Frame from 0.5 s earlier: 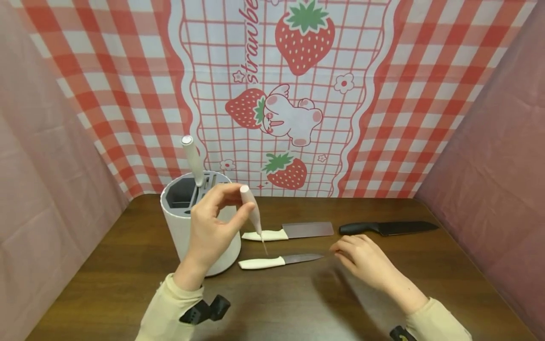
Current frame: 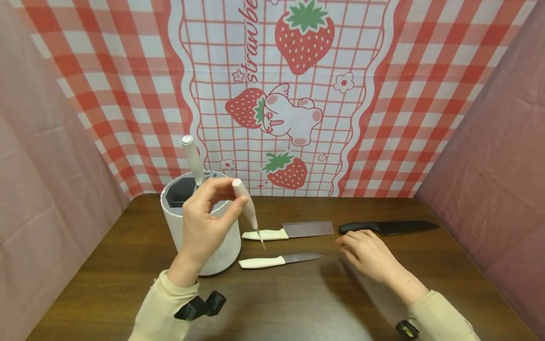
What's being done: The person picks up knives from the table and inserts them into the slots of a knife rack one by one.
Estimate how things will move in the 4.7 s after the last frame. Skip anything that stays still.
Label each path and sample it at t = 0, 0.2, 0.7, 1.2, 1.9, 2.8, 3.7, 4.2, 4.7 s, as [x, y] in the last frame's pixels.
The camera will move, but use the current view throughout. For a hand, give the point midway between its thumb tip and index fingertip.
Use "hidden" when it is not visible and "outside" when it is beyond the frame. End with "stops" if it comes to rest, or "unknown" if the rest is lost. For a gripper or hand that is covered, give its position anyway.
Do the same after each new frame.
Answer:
small pale pink knife: [252, 219] [249, 217] [236, 204] [225, 191] [211, 182] [195, 173] [182, 171] [187, 174] [191, 174]
left hand: [249, 191] [244, 188] [228, 177] [211, 170] [192, 164] [175, 163] [168, 161] [177, 164] [183, 165]
right hand: [340, 245] [343, 246] [347, 245] [354, 242] [360, 229] [356, 227] [361, 229] stops

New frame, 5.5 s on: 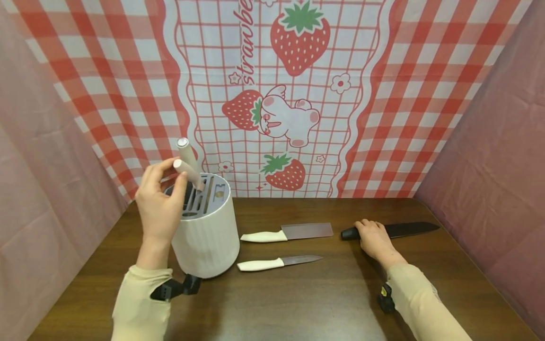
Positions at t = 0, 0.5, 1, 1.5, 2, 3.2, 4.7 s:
left hand: [188, 166] [193, 165] [198, 165] [202, 165] [197, 168] [208, 182] [221, 191]

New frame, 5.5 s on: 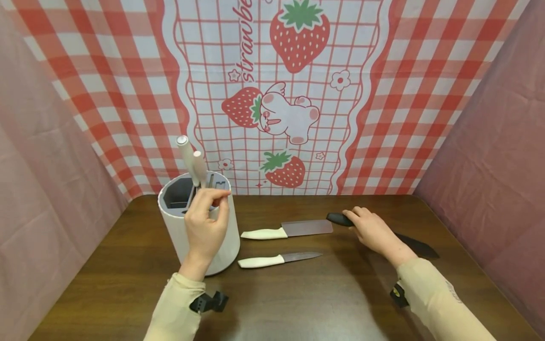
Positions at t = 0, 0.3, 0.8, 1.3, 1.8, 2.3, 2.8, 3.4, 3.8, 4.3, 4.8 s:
large black knife: [381, 234] [376, 234] [367, 232] [351, 226] [337, 220] [328, 216] [319, 215] [307, 227] [300, 230] [297, 233] [295, 236]
left hand: [231, 194] [236, 195] [244, 198] [256, 203] [265, 206] [273, 209] [280, 211] [300, 221] [307, 227] [307, 230] [306, 234]
right hand: [350, 219] [346, 218] [340, 215] [336, 214] [332, 212] [326, 209] [319, 209] [311, 222] [306, 226] [303, 229] [303, 231]

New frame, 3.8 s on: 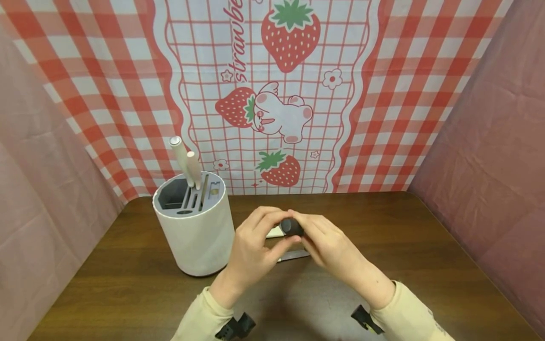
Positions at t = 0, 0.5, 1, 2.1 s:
large black knife: [293, 227] [290, 230] [289, 233] [276, 234]
left hand: [300, 224] [299, 227] [299, 231] [276, 237]

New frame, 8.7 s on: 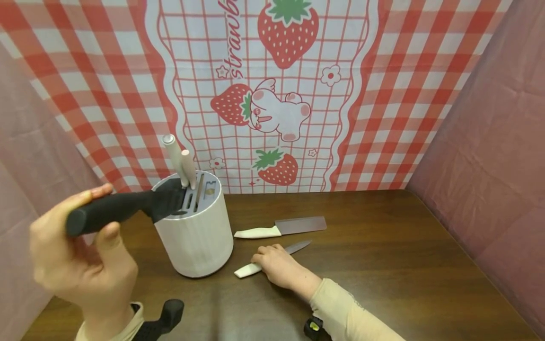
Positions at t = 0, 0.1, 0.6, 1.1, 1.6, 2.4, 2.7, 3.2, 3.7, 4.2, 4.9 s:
large black knife: [149, 204] [154, 200] [162, 188] [170, 186] stops
white-handled pointed utility knife: [272, 260] [273, 260] [273, 260] [273, 260] [273, 260] [273, 259] [272, 259] [273, 259] [271, 259] [272, 254] [270, 248]
left hand: [111, 207] [116, 197] [142, 166] [161, 162] [170, 165] [170, 172] [168, 181] [174, 192] [183, 200] [202, 208] [230, 218]

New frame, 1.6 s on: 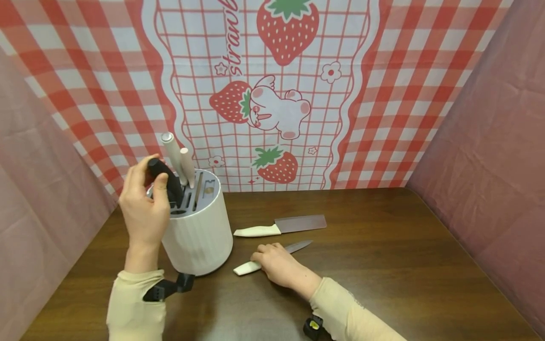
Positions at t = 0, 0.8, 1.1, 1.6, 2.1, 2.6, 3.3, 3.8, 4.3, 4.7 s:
white-handled pointed utility knife: [273, 259] [273, 258] [272, 258] [272, 258] [271, 258] [272, 253] [269, 247] [269, 245] [267, 246] [264, 245]
left hand: [169, 164] [168, 171] [166, 180] [172, 192] [181, 199] [201, 207] [229, 218] [242, 222] [251, 228] [255, 233]

